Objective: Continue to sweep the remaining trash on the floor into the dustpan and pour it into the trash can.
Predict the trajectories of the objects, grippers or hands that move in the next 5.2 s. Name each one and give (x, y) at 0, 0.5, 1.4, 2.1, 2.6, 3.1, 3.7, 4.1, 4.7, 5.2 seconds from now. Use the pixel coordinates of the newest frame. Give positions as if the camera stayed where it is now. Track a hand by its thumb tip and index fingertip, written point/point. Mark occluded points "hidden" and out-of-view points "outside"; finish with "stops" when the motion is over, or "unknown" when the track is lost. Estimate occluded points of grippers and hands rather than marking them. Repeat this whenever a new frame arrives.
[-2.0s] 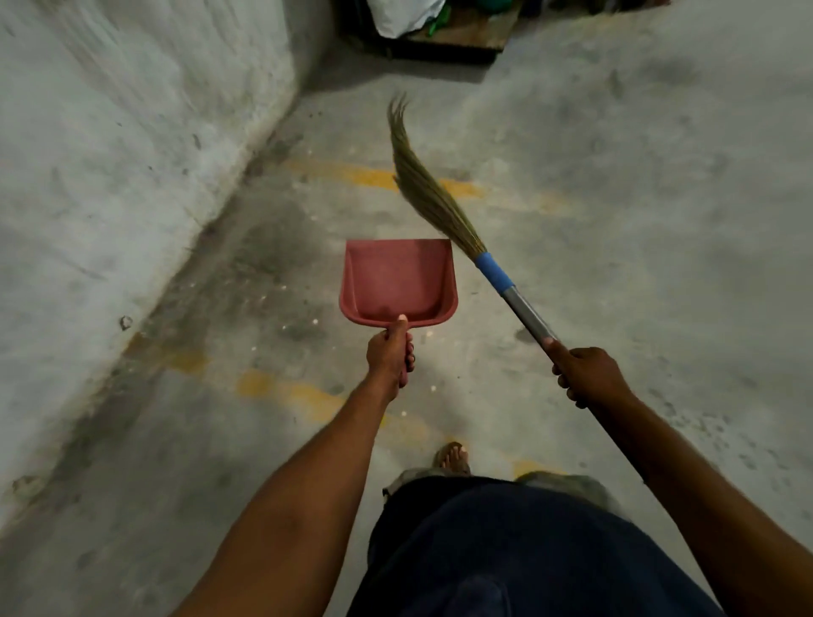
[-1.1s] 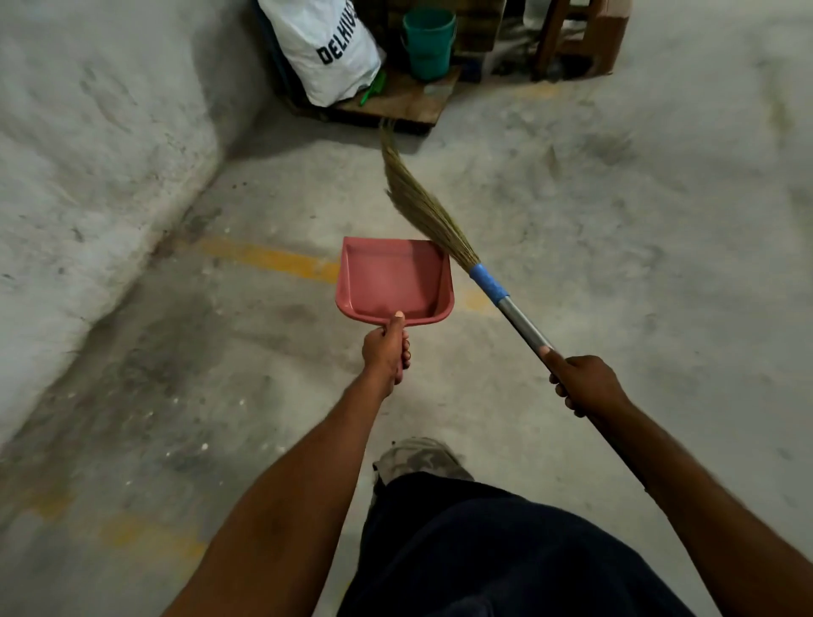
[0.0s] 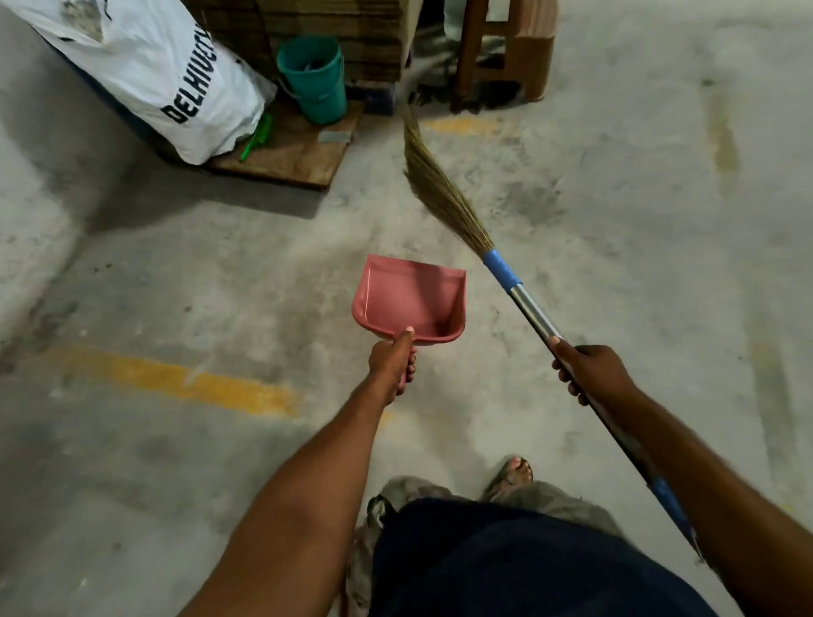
red plastic dustpan: (410, 302) (480, 230) (531, 238) (486, 255) (485, 269) (483, 277) (473, 301) (471, 318) (483, 292) (492, 290)
grass broom with blue and metal handle: (502, 270) (563, 173) (555, 186) (534, 224) (536, 228) (528, 241) (515, 268) (508, 261) (518, 242) (539, 258)
left hand: (412, 330)/(417, 352) (487, 252)/(493, 270) (534, 250)/(543, 259) (481, 265)/(487, 273) (480, 281)/(487, 290) (479, 290)/(487, 300) (470, 308)/(480, 317) (472, 332)/(484, 340) (484, 306)/(490, 317) (488, 296)/(493, 307)
right hand: (553, 337)/(554, 370) (612, 214)/(614, 233) (590, 201)/(596, 206) (566, 230)/(560, 226) (568, 231)/(561, 228) (562, 241)/(554, 240) (548, 258)/(544, 260) (534, 256)/(534, 258) (550, 243)/(550, 246) (569, 253)/(572, 257)

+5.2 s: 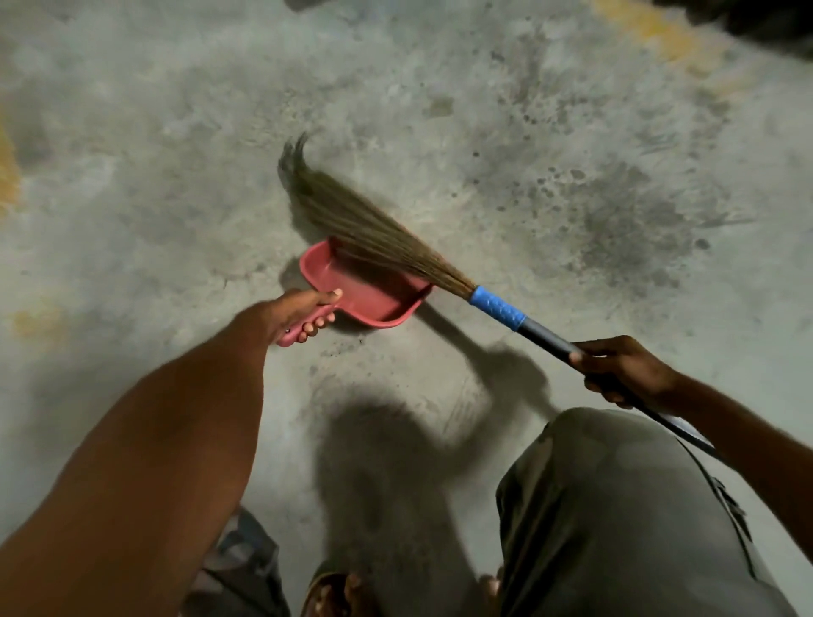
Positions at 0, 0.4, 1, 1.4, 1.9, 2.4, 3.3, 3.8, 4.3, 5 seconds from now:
red plastic dustpan: (362, 290) (351, 295) (320, 313) (311, 332) (222, 390) (235, 397) (295, 373) (263, 376) (133, 439) (117, 529)
grass broom with blue and metal handle: (498, 308) (504, 307) (461, 265) (399, 308) (378, 263) (334, 324) (418, 293) (429, 335) (330, 362) (323, 370)
left hand: (340, 293)/(330, 321) (315, 314)/(304, 343) (292, 343)/(287, 373) (293, 349)/(291, 379) (200, 429)/(204, 465) (213, 435)/(221, 468) (266, 409)/(268, 441) (240, 430)/(239, 468) (105, 496)/(107, 535) (94, 607)/outside
right hand: (571, 356)/(568, 369) (562, 359)/(569, 371) (522, 308)/(526, 319) (471, 338)/(474, 350) (420, 287)/(447, 304) (395, 337)/(422, 341) (499, 347)/(494, 331) (511, 402)/(505, 386) (414, 385)/(402, 366) (412, 400)/(402, 384)

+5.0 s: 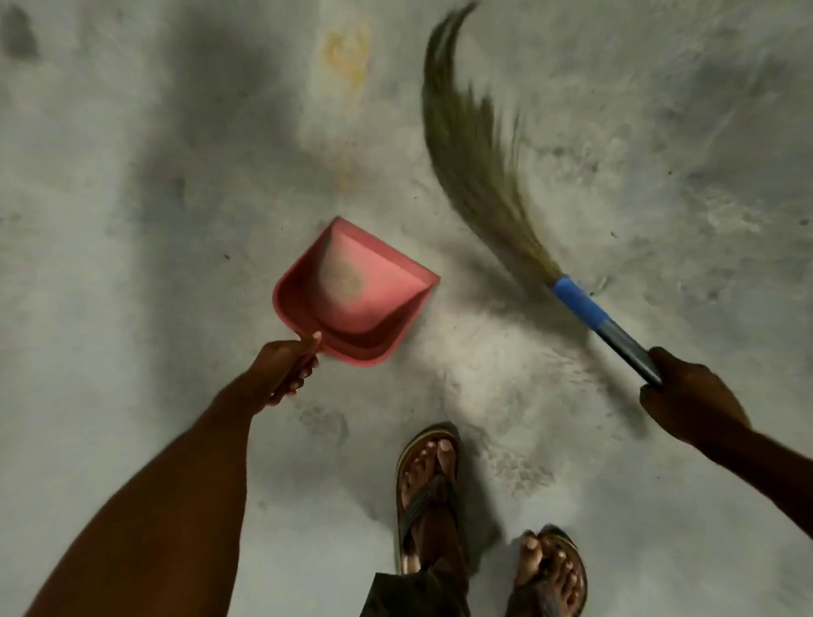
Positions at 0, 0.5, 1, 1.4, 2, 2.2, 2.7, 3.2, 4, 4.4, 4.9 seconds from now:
red plastic dustpan: (354, 293) (339, 307) (352, 346) (335, 371) hidden hidden hidden outside (258, 257) (237, 260) (208, 247)
grass broom with blue and metal handle: (579, 303) (553, 391) (522, 360) (537, 475) hidden hidden hidden outside (245, 456) (301, 463) (174, 460)
left hand: (321, 334)/(314, 366) (325, 339)/(318, 373) (332, 389)/(326, 424) (329, 414)/(331, 455) unknown
right hand: (652, 393)/(654, 375) (653, 500)/(651, 461) (599, 456)/(591, 436) (649, 606)/(647, 569) unknown

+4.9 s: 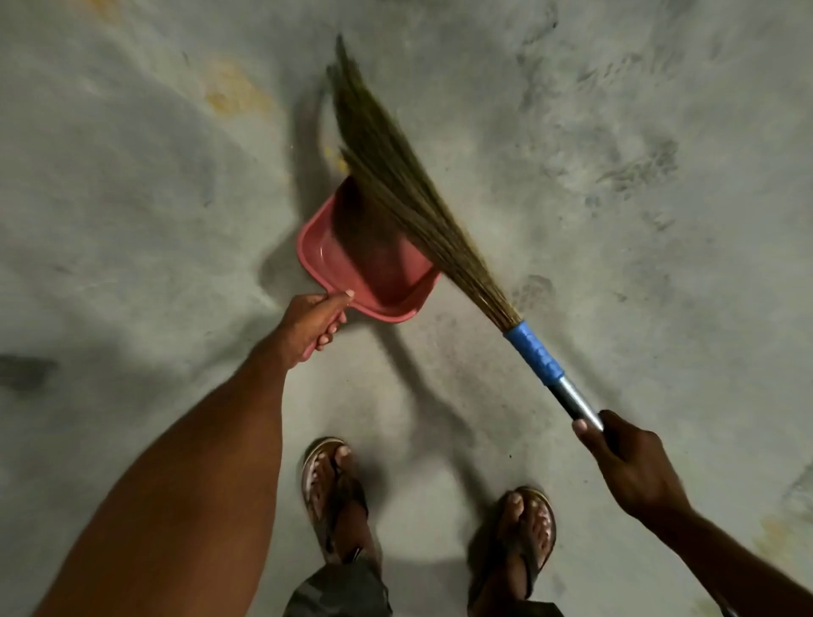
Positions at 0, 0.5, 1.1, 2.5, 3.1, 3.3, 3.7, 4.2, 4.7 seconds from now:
red plastic dustpan: (362, 257) (306, 315) (263, 288) hidden hidden hidden hidden hidden hidden
grass broom with blue and metal handle: (535, 354) (507, 276) (442, 380) hidden hidden hidden hidden hidden hidden
left hand: (352, 295)/(342, 320) (296, 373)/(291, 406) (268, 328)/(268, 348) unknown
right hand: (583, 418)/(608, 454) (556, 337)/(589, 383) (500, 433)/(532, 456) unknown

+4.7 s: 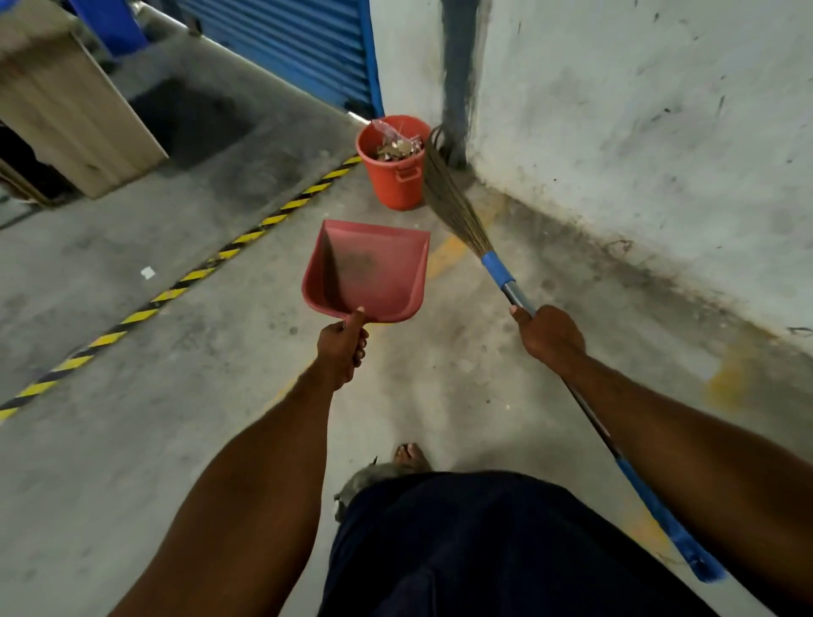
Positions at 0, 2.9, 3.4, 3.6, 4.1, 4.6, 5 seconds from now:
red plastic dustpan: (367, 271) hidden hidden hidden (362, 73) (410, 83) (444, 129)
grass broom with blue and metal handle: (497, 270) (401, 111) (413, 96) (411, 95) (420, 87) (430, 120) (422, 172)
right hand: (513, 308)/(532, 330) (403, 118)/(406, 127) (413, 106)/(416, 116) (415, 105)/(418, 116) (424, 103)/(421, 114) (418, 135)/(404, 147) (400, 189)/(383, 190)

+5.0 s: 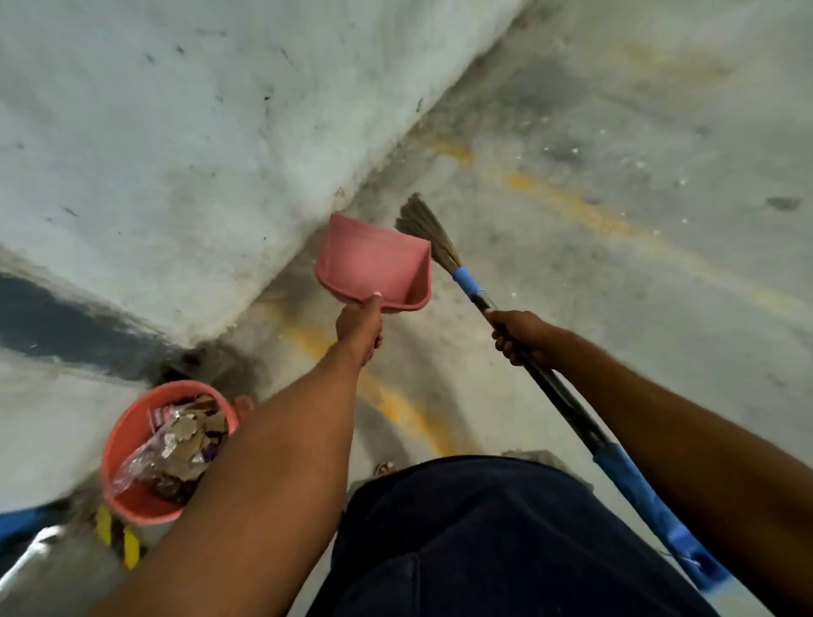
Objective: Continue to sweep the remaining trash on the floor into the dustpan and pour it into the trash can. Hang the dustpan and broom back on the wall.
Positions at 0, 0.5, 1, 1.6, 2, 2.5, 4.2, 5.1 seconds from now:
red plastic dustpan: (375, 265) (613, 189) (673, 124) (685, 52) (650, 4) outside outside outside
grass broom with blue and metal handle: (467, 282) (709, 242) (773, 189) (781, 88) (756, 22) outside outside outside
left hand: (377, 294)/(382, 318) (604, 214)/(605, 237) (653, 151)/(650, 170) (672, 74)/(669, 91) (641, 28)/(644, 42) outside outside outside
right hand: (485, 315)/(497, 335) (715, 281)/(726, 301) (763, 231)/(770, 243) (774, 120)/(774, 130) (745, 42)/(749, 48) outside outside outside

